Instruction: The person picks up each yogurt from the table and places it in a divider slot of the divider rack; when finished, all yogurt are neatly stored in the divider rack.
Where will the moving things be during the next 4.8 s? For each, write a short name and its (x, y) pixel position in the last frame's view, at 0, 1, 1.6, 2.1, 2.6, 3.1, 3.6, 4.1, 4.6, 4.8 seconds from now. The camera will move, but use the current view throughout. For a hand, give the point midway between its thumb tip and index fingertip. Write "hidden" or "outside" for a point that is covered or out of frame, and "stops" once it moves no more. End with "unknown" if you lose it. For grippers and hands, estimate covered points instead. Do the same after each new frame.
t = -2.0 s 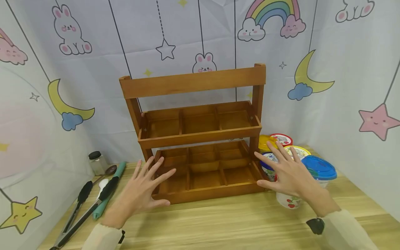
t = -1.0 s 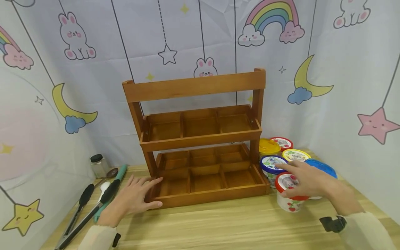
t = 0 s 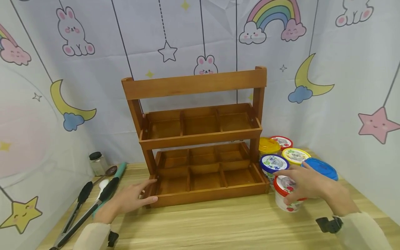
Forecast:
red-lidded strawberry yogurt cup: (288, 194) (271, 198) (252, 189) (237, 184) (222, 182) (209, 178) (192, 170) (184, 173) (179, 176) (178, 177)
right hand: (274, 188) (257, 191) (239, 181) (223, 174) (210, 171) (198, 168) (188, 172) (184, 179) (177, 181) (175, 182)

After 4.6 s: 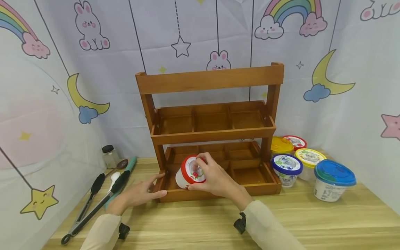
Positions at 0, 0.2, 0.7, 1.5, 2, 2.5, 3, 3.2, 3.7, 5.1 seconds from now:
right hand: (188, 178) (186, 178) (181, 182) (183, 180) (185, 180) (193, 177) (199, 175) (202, 172) (213, 169) (261, 155)

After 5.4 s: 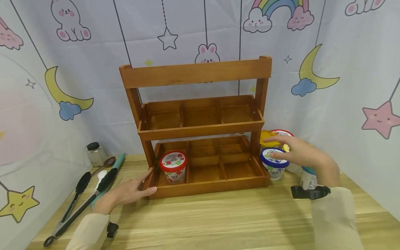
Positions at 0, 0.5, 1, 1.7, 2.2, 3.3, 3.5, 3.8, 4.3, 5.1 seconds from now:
yogurt cup with blue domed lid: (313, 175) (313, 175) (313, 175) (315, 173) (312, 174) (293, 165) (281, 162) (265, 158) (244, 158) (220, 159)
right hand: (261, 149) (273, 148) (285, 152) (298, 160) (294, 162) (274, 153) (263, 151) (250, 149) (232, 150) (211, 155)

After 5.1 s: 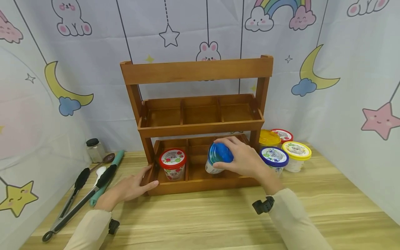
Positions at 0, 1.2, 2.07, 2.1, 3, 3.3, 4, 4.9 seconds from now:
yogurt cup with blue domed lid: (219, 158) (210, 162) stops
right hand: (210, 153) (200, 162) (204, 159) (204, 159) (227, 152) (235, 151) (256, 151) (259, 157)

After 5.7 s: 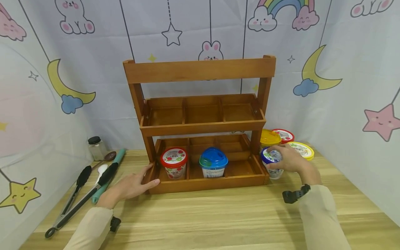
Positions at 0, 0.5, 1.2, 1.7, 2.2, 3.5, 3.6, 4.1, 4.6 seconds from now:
navy-lidded blueberry yogurt cup: (273, 163) (274, 164) (273, 162) (268, 160) (260, 158) (243, 158) (243, 158) (245, 160) (245, 161)
right hand: (261, 159) (261, 158) (260, 154) (252, 151) (247, 148) (242, 158) (242, 158) (243, 161) (242, 164)

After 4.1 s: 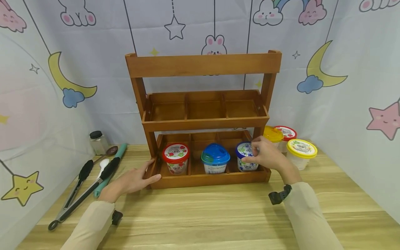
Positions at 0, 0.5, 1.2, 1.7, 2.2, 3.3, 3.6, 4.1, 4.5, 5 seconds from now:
right hand: (245, 158) (244, 161) (246, 160) (247, 161) (255, 160) (288, 147) (289, 147) (291, 147) (291, 148) (290, 151)

